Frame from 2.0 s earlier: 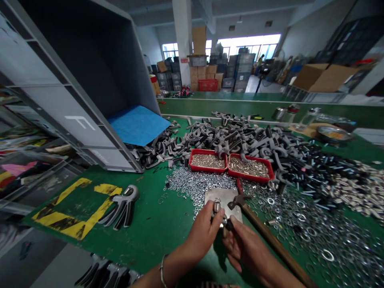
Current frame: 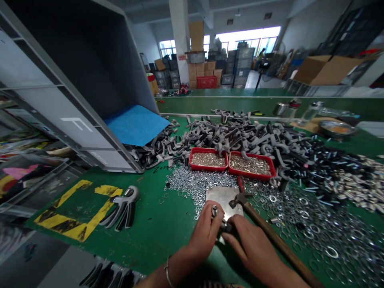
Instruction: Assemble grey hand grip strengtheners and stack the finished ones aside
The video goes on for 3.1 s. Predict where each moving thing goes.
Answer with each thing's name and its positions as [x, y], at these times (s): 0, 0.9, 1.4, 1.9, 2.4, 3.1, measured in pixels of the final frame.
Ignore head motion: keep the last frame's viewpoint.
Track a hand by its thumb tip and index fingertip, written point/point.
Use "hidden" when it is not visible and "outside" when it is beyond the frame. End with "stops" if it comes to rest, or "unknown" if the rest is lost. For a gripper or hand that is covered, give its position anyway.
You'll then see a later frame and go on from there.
wooden-handled claw hammer: [260, 223] [250, 212] [271, 209] [268, 196] [270, 232] [263, 224]
grey grip handle with spring: [221, 222] [228, 202] [229, 209] [229, 206] [229, 206] [233, 207]
left hand: [218, 216]/[222, 217] [227, 204]/[229, 205] [246, 196]/[242, 189] [241, 162]/[240, 162] [242, 160]/[243, 161] [236, 195]/[231, 199]
right hand: [225, 232]/[226, 240] [249, 224]/[245, 218] [276, 218]/[272, 210] [272, 202]/[267, 195] [273, 237]/[268, 230] [266, 224]/[263, 221]

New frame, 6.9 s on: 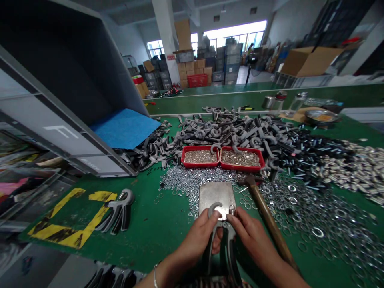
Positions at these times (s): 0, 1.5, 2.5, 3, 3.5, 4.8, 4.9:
wooden-handled claw hammer: [264, 211] [264, 211] [264, 211] [264, 211] [251, 186] [249, 217] [258, 225]
grey grip handle with spring: [230, 240] hidden [213, 207] [212, 210] [217, 210] [216, 209] [219, 201]
grey hooked grip handle: [212, 220] hidden [207, 197] [211, 198] [213, 198] stops
right hand: [227, 216]/[231, 225] [231, 166]/[230, 168] [228, 179]/[228, 183] [225, 192]/[225, 195] [241, 194]/[242, 192] [255, 213]/[253, 227] [263, 208]/[262, 218]

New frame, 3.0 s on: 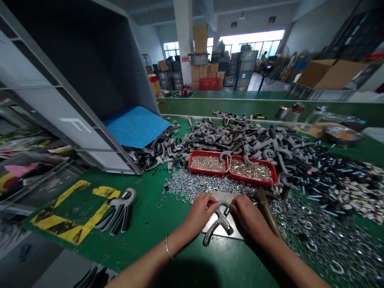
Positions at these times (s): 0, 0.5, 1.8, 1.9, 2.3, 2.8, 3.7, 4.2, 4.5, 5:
wooden-handled claw hammer: [269, 218] [265, 204] [264, 242] [274, 254] [271, 242] stops
grey grip handle with spring: [218, 224] [223, 224] [223, 224] [226, 216] [212, 221] [216, 222] stops
grey hooked grip handle: [217, 210] [219, 210] [218, 210] [220, 209] [226, 219] stops
red-handled screwdriver: hidden hidden [265, 201] [265, 201] [258, 197] [252, 191] [242, 185] [241, 191] [240, 194] [238, 195]
left hand: [217, 203]/[217, 205] [221, 215]/[220, 216] [220, 224]/[216, 197] [222, 218]/[216, 195] [211, 217]/[211, 208] [220, 225]/[217, 209] stops
right hand: [233, 205]/[232, 209] [251, 210]/[251, 207] [266, 235]/[262, 249] [275, 230]/[272, 241] [264, 191]/[271, 204] [253, 188]/[256, 186] [242, 191]/[246, 194] [234, 196]/[235, 196] [231, 196]/[233, 198] [229, 200]/[230, 201]

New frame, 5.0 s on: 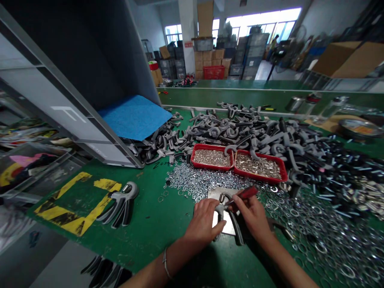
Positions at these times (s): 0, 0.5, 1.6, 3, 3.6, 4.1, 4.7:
left hand: [223, 222]/[222, 204] [225, 221]/[224, 205] [224, 222]/[222, 205] [206, 154]/[209, 155] [204, 154]/[209, 155] [205, 156]/[208, 158] [201, 155]/[203, 154]
right hand: [234, 198]/[236, 199] [234, 197]/[233, 197] [234, 197]/[235, 199] [238, 169]/[237, 172] [216, 160]/[218, 157] [216, 159]/[218, 154] [236, 173]/[237, 175]

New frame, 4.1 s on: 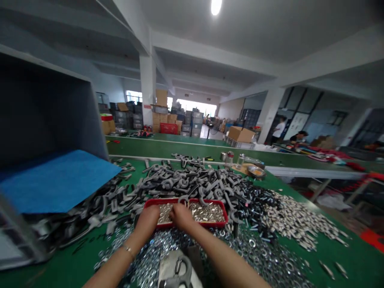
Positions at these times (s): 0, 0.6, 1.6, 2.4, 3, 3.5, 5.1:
grey grip handle with spring: [173, 282] [173, 282] [173, 282] outside outside outside outside
grey hooked grip handle: [188, 274] [188, 274] [188, 274] outside outside outside [182, 281]
left hand: [158, 212]/[161, 212] [154, 211]/[156, 210] [160, 227]/[158, 229] outside outside/[181, 285] [179, 287]/[179, 287] [162, 213]/[160, 207]
right hand: [170, 212]/[172, 206] [188, 225]/[189, 227] [181, 280]/[181, 284] outside outside/[193, 285] outside outside

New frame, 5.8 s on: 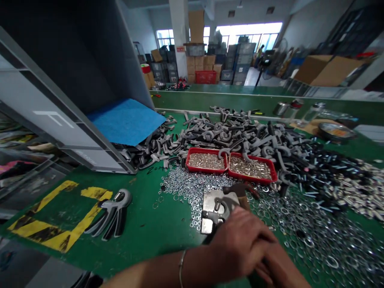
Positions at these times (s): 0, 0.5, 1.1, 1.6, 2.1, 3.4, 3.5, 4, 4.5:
wooden-handled claw hammer: [247, 230] [252, 223] [261, 228] [263, 226] [259, 227] [239, 219] [240, 221] [244, 233] [248, 243]
grey grip handle with spring: [214, 222] [214, 222] [214, 222] [214, 227] [214, 228] [212, 228] [216, 228] [112, 215] [98, 210]
grey hooked grip handle: [228, 210] [228, 210] [228, 210] [238, 227] [234, 227] [226, 228] [229, 230] [131, 207] [111, 203]
left hand: [264, 234]/[265, 232] [265, 257]/[264, 250] [217, 200]/[220, 201] [219, 198]/[220, 202] [221, 204]/[221, 206] [209, 213]/[210, 216] [210, 214]/[210, 215] [113, 207]/[116, 203] [161, 172]/[165, 166]

